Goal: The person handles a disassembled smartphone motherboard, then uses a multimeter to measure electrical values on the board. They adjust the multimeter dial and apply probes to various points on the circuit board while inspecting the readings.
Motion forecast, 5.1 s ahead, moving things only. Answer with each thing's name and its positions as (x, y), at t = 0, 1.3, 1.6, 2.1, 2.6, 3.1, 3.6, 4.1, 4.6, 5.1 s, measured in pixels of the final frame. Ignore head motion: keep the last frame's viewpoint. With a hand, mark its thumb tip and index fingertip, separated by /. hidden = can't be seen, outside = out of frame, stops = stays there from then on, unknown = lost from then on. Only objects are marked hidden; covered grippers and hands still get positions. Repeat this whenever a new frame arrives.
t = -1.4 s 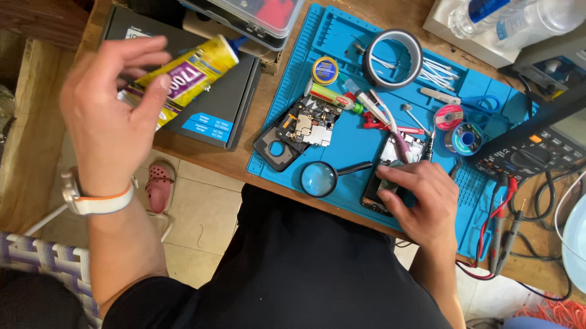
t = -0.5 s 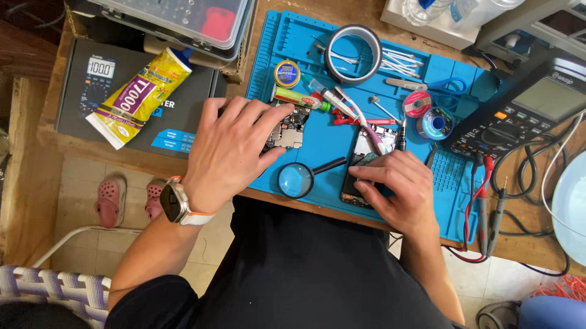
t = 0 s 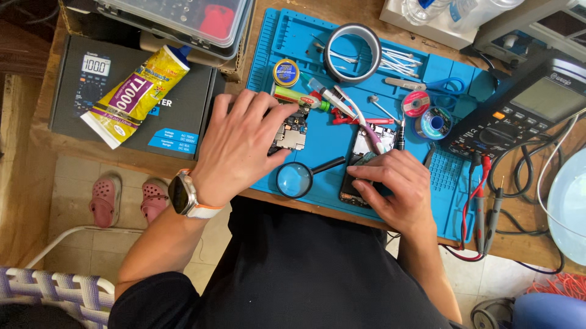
smartphone motherboard: (290, 130) (316, 139) (365, 161) (365, 165) (373, 158) (370, 163) stops
left hand: (289, 152)/(293, 107) (307, 137)/(308, 147) (352, 167)/(355, 171) (365, 157)/(363, 170) (372, 180)/(396, 129) (387, 189)/(399, 130) (389, 195)/(392, 127) (375, 191)/(389, 127) (368, 177)/(390, 126) (373, 190)/(391, 126)
right hand: (353, 179)/(351, 171) (353, 179)/(353, 167) (373, 201)/(397, 143) (396, 176)/(402, 168) (386, 170)/(411, 131) (399, 164)/(405, 142) (373, 193)/(405, 139) (373, 194)/(408, 143) (372, 195)/(409, 147) (372, 196)/(410, 147)

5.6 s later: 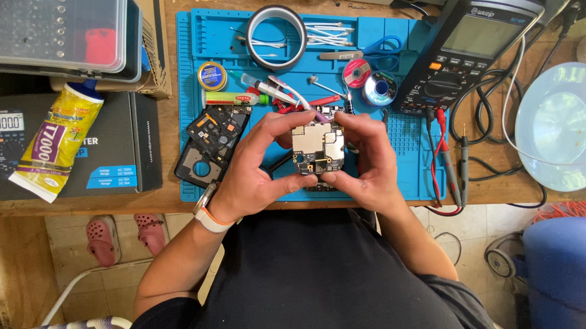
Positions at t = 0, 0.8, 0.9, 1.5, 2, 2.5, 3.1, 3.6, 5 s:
smartphone motherboard: (318, 147) (314, 146) (315, 146) (322, 151) (323, 156) (319, 158) (319, 159) (321, 160) (324, 164)
left hand: (319, 186)/(309, 114) (318, 181)/(306, 114) (318, 180)/(306, 115) (314, 166)/(313, 137) (324, 189)/(320, 120) (326, 190)/(312, 125) (324, 188)/(311, 126) (326, 188)/(318, 130) (329, 194)/(324, 137)
right hand: (321, 176)/(342, 117) (324, 161)/(327, 166) (325, 162)/(328, 167) (345, 150)/(356, 134) (344, 152)/(365, 119) (324, 175)/(325, 160) (333, 167)/(333, 160) (330, 165)/(330, 156) (329, 173)/(334, 141)

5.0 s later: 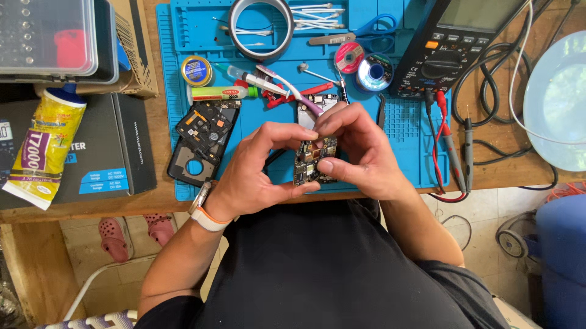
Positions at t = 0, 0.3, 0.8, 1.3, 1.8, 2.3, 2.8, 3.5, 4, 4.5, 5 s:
smartphone motherboard: (314, 158) (305, 156) (303, 150) (257, 123) (187, 125) (123, 155) (193, 151) (275, 131) (289, 114) (285, 109) (300, 117)
clear syringe with green tip: (256, 81) (256, 81) (256, 81) (256, 81) (256, 81) (256, 81) (259, 80) (404, 96) (431, 121) (407, 104) (409, 120)
left hand: (321, 188)/(312, 129) (311, 194)/(296, 125) (313, 184)/(293, 116) (267, 150)/(233, 92) (206, 158)/(152, 99) (148, 191)/(87, 125) (217, 183)/(168, 128) (291, 164)/(256, 101) (301, 148)/(277, 81) (296, 141)/(271, 78) (310, 152)/(287, 85)
right hand: (320, 167)/(324, 133) (329, 166)/(328, 136) (326, 177)/(320, 158) (389, 145)/(390, 142) (350, 150)/(356, 151) (283, 131)/(293, 112) (260, 94)/(271, 74) (395, 106)/(413, 94) (435, 131)/(455, 114) (425, 110)/(424, 98) (408, 131)/(434, 123)

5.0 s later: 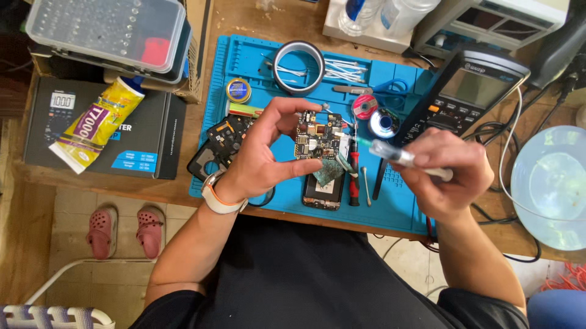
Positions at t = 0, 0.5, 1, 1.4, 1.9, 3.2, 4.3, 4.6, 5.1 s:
smartphone motherboard: (318, 135) (320, 140) (321, 143) (298, 130) (303, 123) (319, 130) (324, 136) stops
clear syringe with green tip: (406, 159) (393, 168) (404, 169) (410, 154) (385, 159) (348, 156) (360, 155) stops
left hand: (320, 164)/(313, 109) (325, 168)/(309, 116) (323, 174)/(310, 118) (309, 156)/(290, 104) (322, 140)/(299, 99) (333, 151)/(317, 102) (338, 156)/(326, 108) stops
right hand: (403, 166)/(424, 161) (401, 177)/(414, 166) (413, 173)/(424, 162) (422, 157)/(431, 150) (381, 161)/(393, 151) (341, 158)/(358, 153) (429, 126)/(459, 135) (428, 124)/(461, 138) (428, 125)/(460, 143)

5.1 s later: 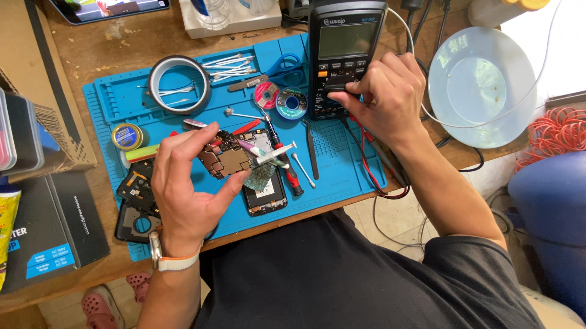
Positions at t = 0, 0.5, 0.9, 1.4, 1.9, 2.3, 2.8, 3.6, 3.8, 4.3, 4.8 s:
right hand: (328, 92)/(365, 96) (331, 91)/(360, 93) (331, 91)/(365, 98) (330, 91)/(368, 101) (330, 92)/(361, 99) (339, 88)/(360, 98) (339, 103)/(338, 78) (343, 81)/(395, 9) (355, 67)/(383, 6) (319, 76)/(371, 8) (322, 71)/(370, 7)

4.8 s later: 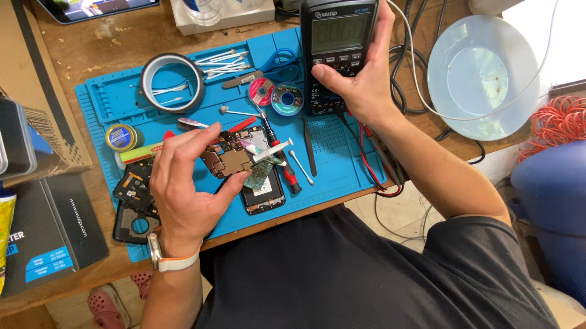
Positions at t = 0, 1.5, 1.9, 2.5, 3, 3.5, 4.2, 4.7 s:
right hand: (316, 67)/outside (333, 66)/outside (331, 64)/(361, 1) (331, 64)/(363, 1) (330, 64)/(362, 0) (317, 67)/(365, 1) stops

